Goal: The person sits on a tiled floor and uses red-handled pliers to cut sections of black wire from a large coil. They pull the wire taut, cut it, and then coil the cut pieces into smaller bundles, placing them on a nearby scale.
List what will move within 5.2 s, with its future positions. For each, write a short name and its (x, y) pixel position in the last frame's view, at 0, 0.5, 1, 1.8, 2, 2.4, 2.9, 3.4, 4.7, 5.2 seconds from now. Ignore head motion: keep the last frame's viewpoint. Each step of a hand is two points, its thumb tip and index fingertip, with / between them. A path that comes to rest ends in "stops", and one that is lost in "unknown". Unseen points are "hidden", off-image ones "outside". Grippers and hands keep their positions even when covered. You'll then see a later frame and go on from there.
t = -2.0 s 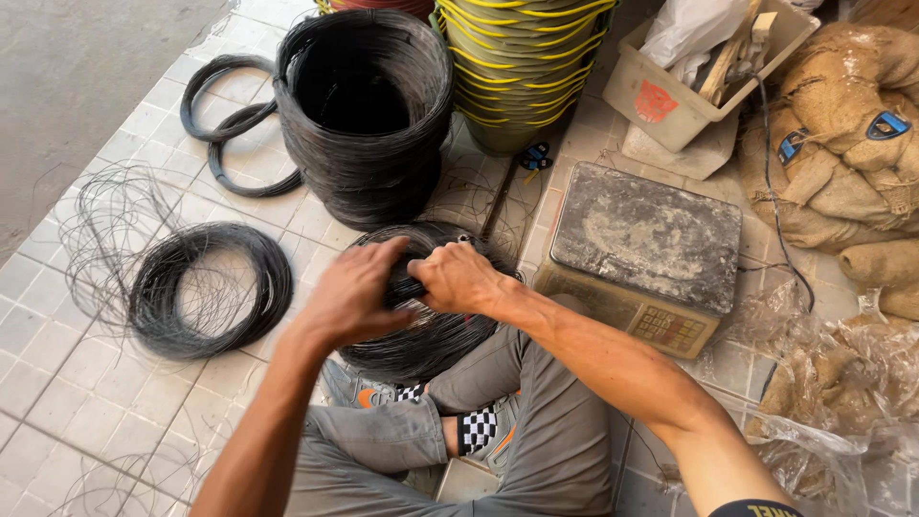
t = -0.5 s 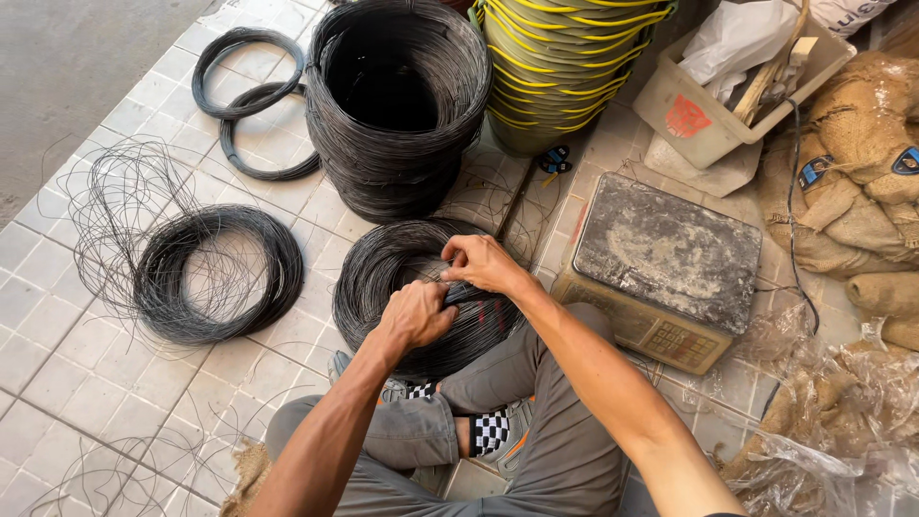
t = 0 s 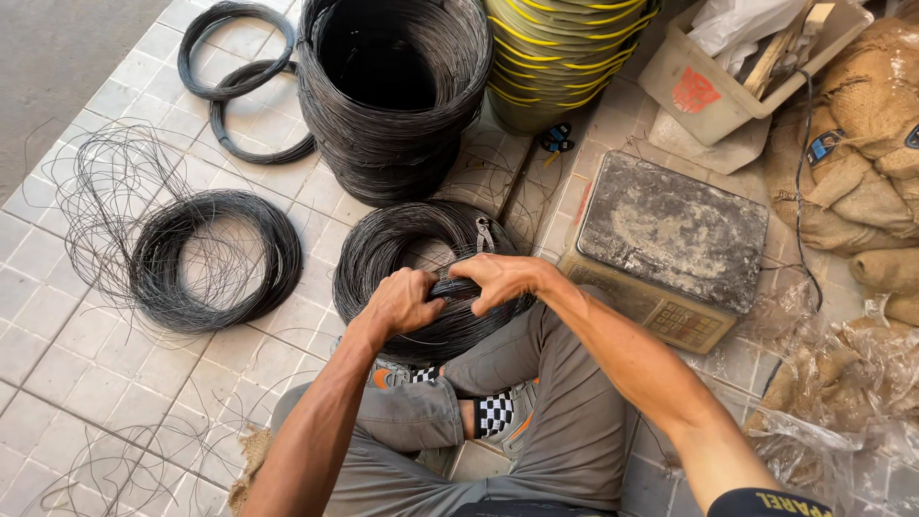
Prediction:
left hand: (442, 303)/(429, 304) (459, 304)/(439, 301) (465, 284)/(445, 269) (436, 273)/(439, 262) (430, 273)/(434, 262) (436, 278)/(442, 267) (446, 279)/(450, 261) (446, 276)/(450, 258) (443, 276)/(443, 249) (437, 272)/(437, 244)
right hand: (479, 305)/(455, 289) (449, 287)/(448, 281) (460, 277)/(464, 290) (441, 268)/(460, 238) (436, 272)/(451, 287) (468, 305)/(457, 289) (451, 275)/(450, 266) (460, 325)/(442, 277) (458, 321)/(455, 294) (444, 281)/(449, 264)

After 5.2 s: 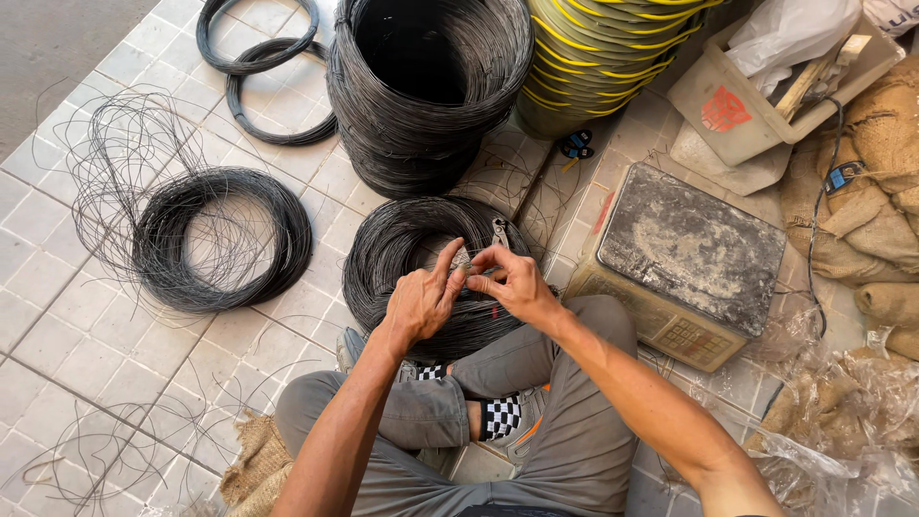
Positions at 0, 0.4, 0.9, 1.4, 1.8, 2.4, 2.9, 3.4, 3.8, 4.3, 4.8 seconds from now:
small black wire coil: (462, 307) (463, 308) (455, 289) (442, 282) (420, 227) (478, 240) (474, 222) (414, 260) (424, 267) (447, 290) (458, 290)
left hand: (462, 269)/(462, 241) (467, 275)/(466, 249) (401, 241)/(393, 299) (326, 234)/(352, 287) (552, 378)/(505, 250) (500, 342)/(464, 356) (473, 300)/(455, 333) (389, 250)/(369, 289) (377, 248)/(368, 279) (447, 325)/(428, 236) (443, 313)/(431, 331)
right hand: (467, 279)/(472, 262) (461, 316)/(472, 300) (515, 252)/(517, 237) (517, 226)/(528, 234) (512, 199)/(528, 230) (525, 190)/(525, 236) (525, 211)/(458, 202) (443, 374)/(439, 332) (441, 342)/(454, 319) (474, 316)/(471, 300) (473, 249)/(488, 263)

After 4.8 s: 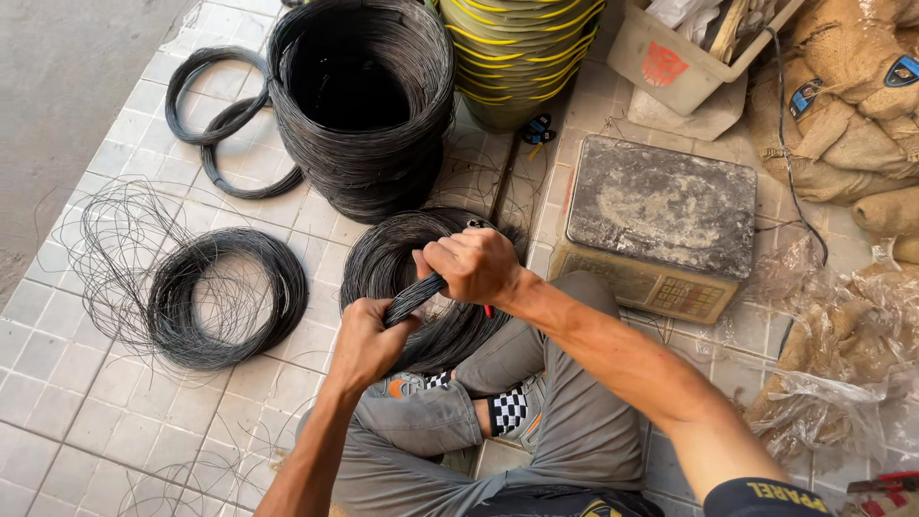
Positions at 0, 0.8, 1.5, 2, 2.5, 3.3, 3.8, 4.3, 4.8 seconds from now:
small black wire coil: (419, 299) (441, 314) (408, 317) (406, 323) (424, 326) (417, 244) (446, 247) (437, 243) (443, 277)
left hand: (414, 323)/(406, 341) (379, 336)/(351, 351) (342, 324)/(315, 345) (332, 302)/(315, 322) (351, 311)/(342, 328) (536, 389)/(459, 308) (499, 339)/(466, 360) (448, 313)/(434, 339) (434, 320)/(425, 331)
right hand: (420, 258)/(439, 267) (463, 245)/(428, 232) (510, 359)/(470, 340) (467, 336)/(456, 330) (450, 306)/(456, 280) (423, 218)/(449, 226) (426, 208)/(448, 221) (429, 309)/(450, 305) (435, 333)/(432, 329)

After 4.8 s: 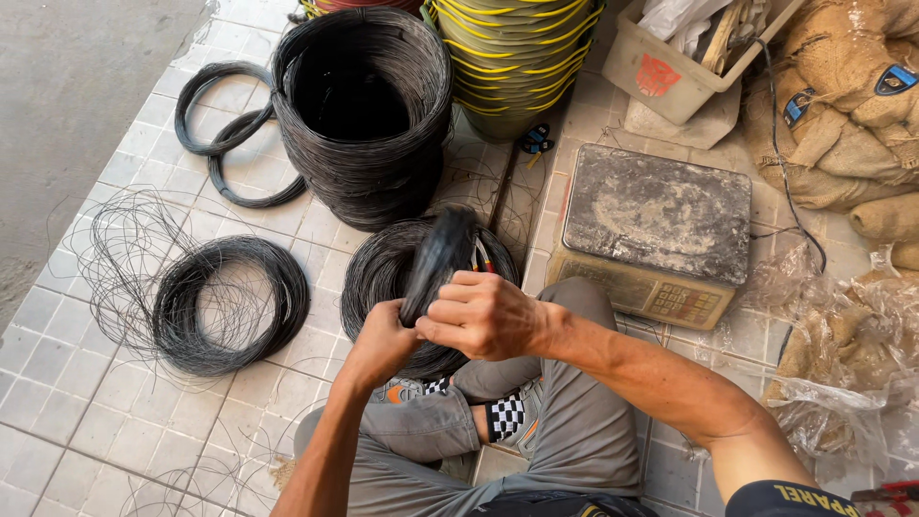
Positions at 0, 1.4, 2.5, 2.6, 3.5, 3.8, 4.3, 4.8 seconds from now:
small black wire coil: (437, 280) (438, 297) (431, 309) (432, 308) (424, 316) (423, 315) (432, 311) (431, 291)
left hand: (429, 323)/(421, 334) (377, 254)/(389, 313) (368, 269)/(391, 249) (367, 275)/(381, 239) (386, 281)/(375, 237) (412, 293)/(410, 282) (437, 332)/(422, 335) (401, 329)/(385, 336)
right hand: (426, 333)/(424, 330) (404, 337)/(402, 319) (393, 309)/(391, 295) (394, 307)/(396, 291) (389, 320)/(400, 305) (427, 287)/(422, 249) (419, 289)/(438, 286) (477, 250)/(466, 244)

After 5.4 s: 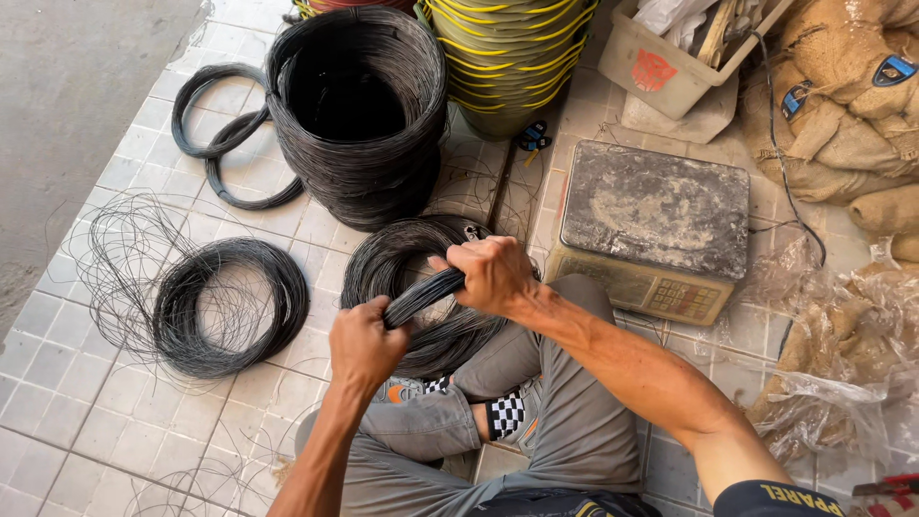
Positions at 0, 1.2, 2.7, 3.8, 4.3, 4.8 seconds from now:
small black wire coil: (427, 299) (410, 282) (435, 305) (420, 308) (406, 308) (390, 286)
left hand: (410, 320)/(396, 333) (410, 331)/(361, 332) (417, 339)/(404, 337) (414, 327)/(391, 334) (379, 281)/(371, 307) (364, 306)/(344, 299)
right hand: (434, 263)/(462, 274) (437, 222)/(453, 169) (462, 270)/(453, 266) (420, 287)/(446, 284) (425, 315)/(449, 318) (406, 250)/(432, 250)

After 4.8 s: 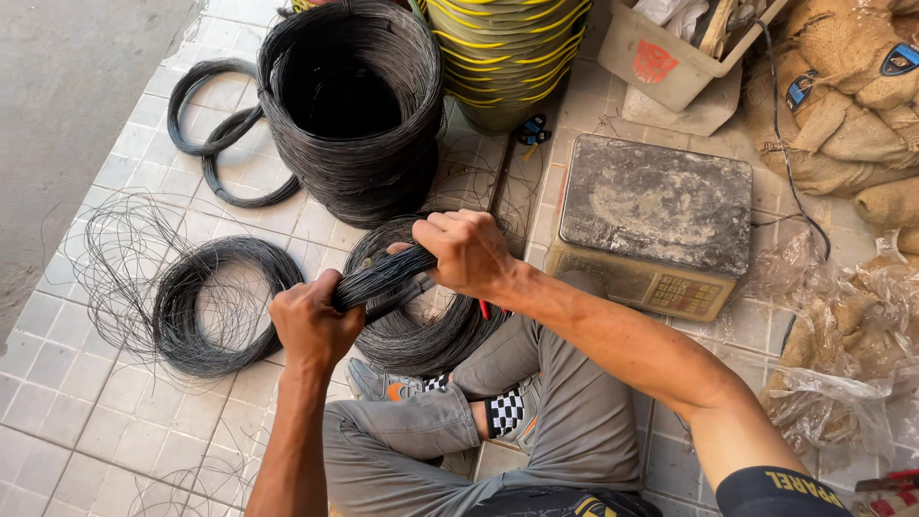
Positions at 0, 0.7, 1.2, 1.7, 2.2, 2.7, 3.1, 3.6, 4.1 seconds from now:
small black wire coil: (383, 284) (420, 294) (418, 304) (434, 320) (426, 301) (437, 277) (424, 294) (441, 308) (440, 308)
short thin tie wire: hidden hidden hidden hidden hidden (435, 210) (425, 261) (426, 286) (421, 298)
left hand: (359, 304)/(338, 298) (405, 321)/(400, 297) (403, 309)/(394, 324) (407, 335)/(398, 337) (407, 301)/(395, 310) (433, 289)/(407, 280) (437, 308)/(410, 289) (449, 316)/(417, 318) (443, 312)/(419, 305)
right hand: (398, 248)/(426, 248) (426, 265)/(428, 269) (427, 311)/(416, 290) (463, 198)/(442, 190) (448, 175)/(456, 184) (433, 203)/(437, 202) (422, 267)/(445, 259) (427, 283)/(428, 281) (420, 296)/(416, 292)

